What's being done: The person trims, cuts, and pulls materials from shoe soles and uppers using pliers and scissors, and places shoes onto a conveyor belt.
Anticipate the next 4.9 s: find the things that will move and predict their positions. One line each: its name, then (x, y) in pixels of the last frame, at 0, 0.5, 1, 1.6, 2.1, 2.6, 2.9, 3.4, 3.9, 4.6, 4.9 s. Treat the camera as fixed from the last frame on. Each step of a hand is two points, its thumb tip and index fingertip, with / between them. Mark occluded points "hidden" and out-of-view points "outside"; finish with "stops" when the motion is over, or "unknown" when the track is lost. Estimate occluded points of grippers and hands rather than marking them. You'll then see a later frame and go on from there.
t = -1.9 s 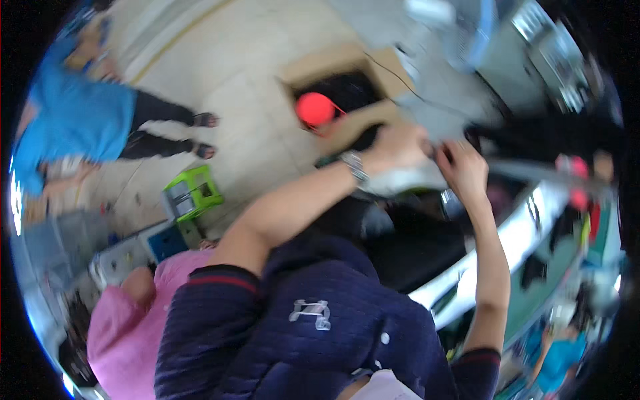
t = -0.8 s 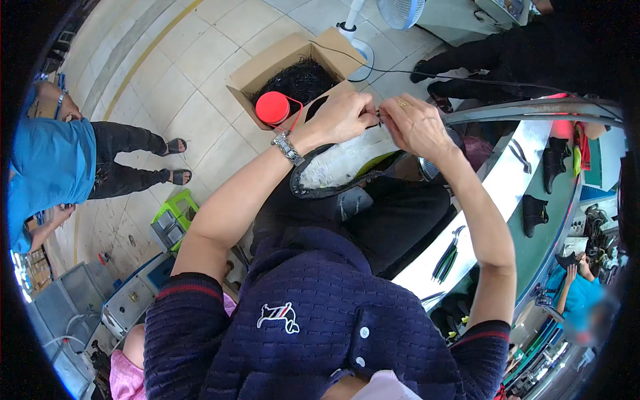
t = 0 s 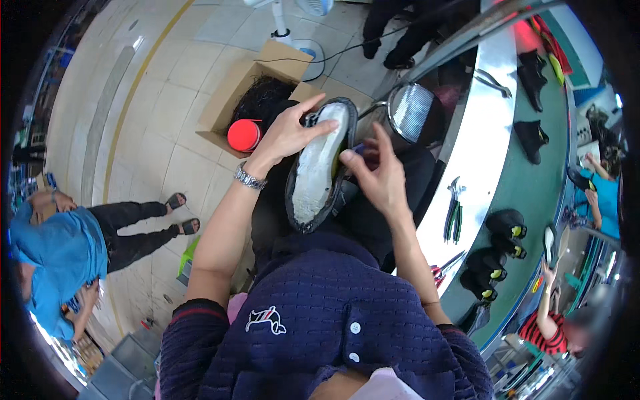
black ankle boot with white insole: (320, 163) (339, 164) (405, 149) (497, 145) (504, 139) (497, 141) (478, 160) (193, 122) (148, 137) hidden hidden
black ankle boot with yellow last: (478, 286) (478, 286) (478, 286) (478, 286) (478, 286) (478, 286) (478, 286) (478, 286) (478, 286) (478, 286) (463, 302)
left hand: (330, 123)/(316, 93) (334, 146)/(320, 113) (380, 190)/(378, 134) (325, 173)/(331, 146) (368, 183)/(375, 165) (394, 206)/(406, 186) (385, 198)/(387, 162) (204, 122)/(209, 111) (147, 136)/(150, 131) (153, 87)/(160, 64) (162, 86)/(147, 84)
right hand: (344, 157)/(376, 127) (359, 171)/(368, 148) (392, 200)/(411, 164) (485, 149)/(506, 156) (485, 176)/(495, 177) (476, 143)/(497, 151) (469, 187)/(483, 178) (314, 177)/(303, 144) unknown

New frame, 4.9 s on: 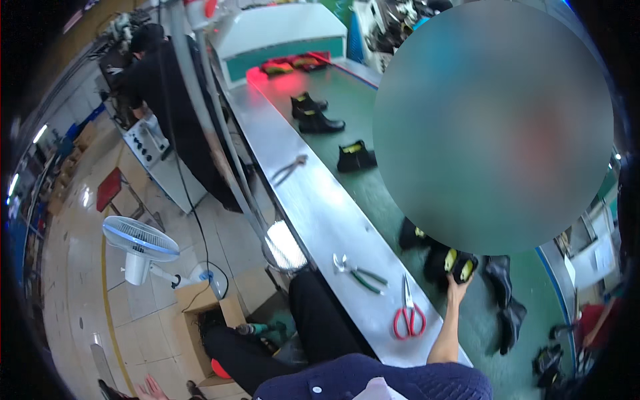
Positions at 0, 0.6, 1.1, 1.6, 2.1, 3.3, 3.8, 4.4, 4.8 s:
black ankle boot with yellow last: (463, 268) (431, 220) (434, 242) (253, 292) (185, 353) (187, 378) (195, 378) (238, 366) (258, 350)
black ankle boot with yellow last: (439, 263) (416, 207) (412, 216) stops
black ankle boot with yellow last: (426, 204) (421, 184) hidden hidden hidden hidden hidden hidden (423, 186)
black ankle boot with yellow last: (412, 234) (389, 193) (390, 203) stops
left hand: (143, 382)/(134, 385) (347, 358)/(364, 334) outside (264, 342)/(251, 320) (220, 376)/(163, 371) (222, 394)/(176, 380) (230, 389)/(181, 380) (239, 374)/(233, 363) (248, 345)/(250, 340)
right hand: (449, 275)/(472, 271) (411, 224)/(441, 223) (442, 263)/(438, 259) (303, 302)/(276, 275) (210, 362)/(180, 340) (214, 382)/(178, 373) (226, 387)/(187, 376) (341, 287)/(341, 267) (364, 300)/(368, 280)

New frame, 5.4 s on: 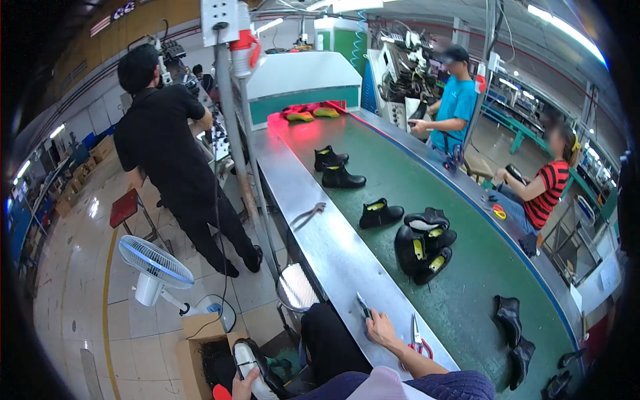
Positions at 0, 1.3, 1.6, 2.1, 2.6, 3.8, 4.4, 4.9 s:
black ankle boot with yellow last: (255, 372) (267, 377) (266, 378) (268, 379) (266, 376) (264, 376) (259, 373) (265, 381)
green-handled pliers: (365, 309) (260, 361) (261, 357) (258, 355) (236, 344) (367, 311) stops
red-handled scissors: (418, 342) (418, 342) (418, 342) (418, 342) (418, 342) (395, 344) (280, 384) (403, 347)
left hand: (255, 367)/(250, 363) (247, 354)/(247, 343) (246, 354)/(244, 343) (245, 352)/(246, 344) (244, 357)/(241, 347) (242, 367)/(242, 366) (241, 367)/(240, 365) (232, 375)/(237, 376)
right hand: (366, 320)/(373, 311) (270, 365)/(269, 353) (275, 368)/(265, 349) (278, 365)/(265, 347) (267, 352)/(238, 335) (396, 358)/(398, 351) (284, 385)/outside (397, 358)/(408, 348)

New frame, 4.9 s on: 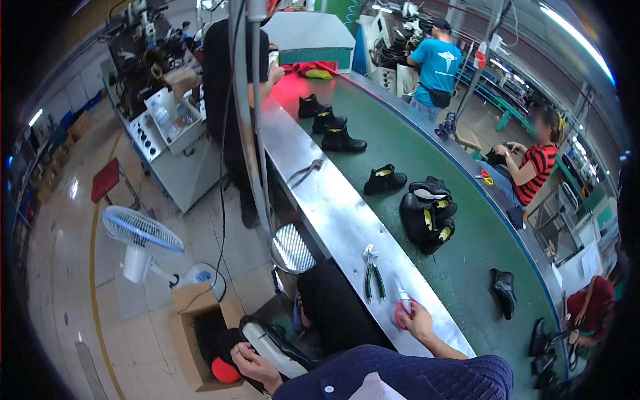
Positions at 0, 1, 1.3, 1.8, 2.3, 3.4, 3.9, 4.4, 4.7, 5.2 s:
black ankle boot with yellow last: (275, 350) (275, 290) (267, 294) (274, 291) (286, 299) (272, 302) (279, 296) (282, 292) (279, 297) (262, 346)
green-handled pliers: (372, 270) (372, 270) (374, 261) (324, 282) (302, 297) (277, 280) (268, 296) (265, 303) (271, 306) (291, 343)
left hand: (240, 347)/(245, 347) (272, 294)/(261, 278) (265, 286)/(262, 274) (259, 271)/(254, 278) (294, 315)/(276, 294) (282, 311)/(273, 295) (286, 311)/(263, 295) (276, 327)/(258, 308) (276, 332)/(248, 307) (253, 358)/(249, 356)
right hand: (400, 317)/(409, 307) (348, 278)/(360, 259) (364, 277)/(374, 262) (334, 289)/(320, 270) (317, 306)/(304, 289) (299, 284)/(278, 262) (297, 297)/(274, 277) (293, 312)/(271, 291) (291, 317)/(270, 296) (304, 352)/(282, 333)

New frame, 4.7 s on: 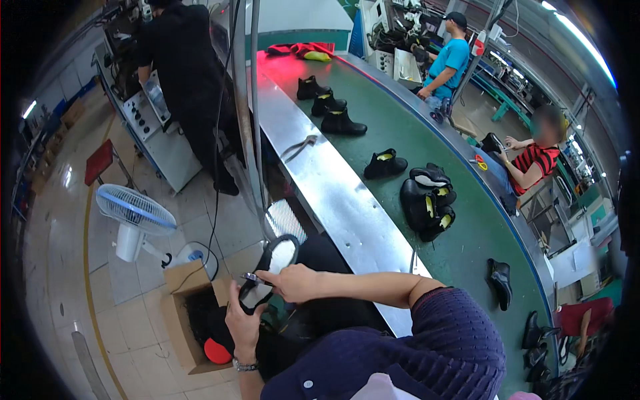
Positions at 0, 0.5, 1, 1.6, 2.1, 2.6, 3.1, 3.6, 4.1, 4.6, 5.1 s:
black ankle boot with yellow last: (268, 272) (251, 323) (260, 324) (267, 316) (271, 324) (272, 319) (266, 318) (270, 323) (310, 261) (436, 247) (484, 283)
green-handled pliers: (260, 280) (281, 316) (254, 333) (262, 319) (250, 314) (241, 335) (253, 373) (338, 265) (370, 261) (379, 265) (379, 265)
left hand: (265, 308)/(238, 282) (242, 336)/(238, 334) (252, 341)/(254, 345) (251, 314)/(243, 300) (260, 320)/(252, 305) (271, 333)/(257, 320) (289, 345)/(241, 318) (280, 327)/(248, 302) (322, 297)/(283, 240) (397, 279)/(383, 228) (349, 261)/(349, 246)
right hand: (280, 293)/(259, 270) (293, 329)/(272, 309) (279, 328)/(251, 326) (290, 321)/(261, 316) (272, 311)/(244, 306) (269, 330)/(233, 328) (286, 349)/(244, 360) (335, 275)/(327, 252) (376, 273)/(372, 254) (442, 269)/(452, 253) (436, 253)/(451, 239)

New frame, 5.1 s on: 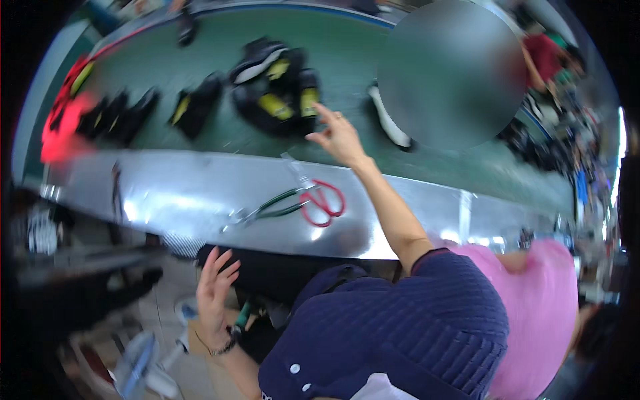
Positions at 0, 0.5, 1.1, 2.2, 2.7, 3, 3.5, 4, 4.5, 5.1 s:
black ankle boot with yellow last: (309, 100) (303, 109) (217, 299) (220, 364) (215, 356) (224, 344) (233, 346) (193, 339) (202, 364) (263, 356)
black ankle boot with yellow last: (285, 68) (285, 68) (285, 68) (289, 74) (319, 100) (298, 107) (207, 107) (202, 112) stops
left hand: (225, 277)/(215, 250) (261, 260)/(239, 226) (252, 327)/(225, 298) (255, 372)/(223, 350) (255, 363)/(233, 342) (252, 356)/(232, 340) (266, 361)/(242, 351) (235, 332)/(198, 342) (234, 359)/(189, 378) (246, 368)/(242, 354)
right hand: (310, 137)/(315, 108) (306, 100)/(316, 94) (314, 155)/(330, 119) (284, 83)/(319, 67) (367, 117)/(343, 111) (351, 107)/(334, 106) (214, 122)/(226, 95) (224, 163)/(222, 151) (247, 214)/(234, 199) (264, 198)/(253, 178)

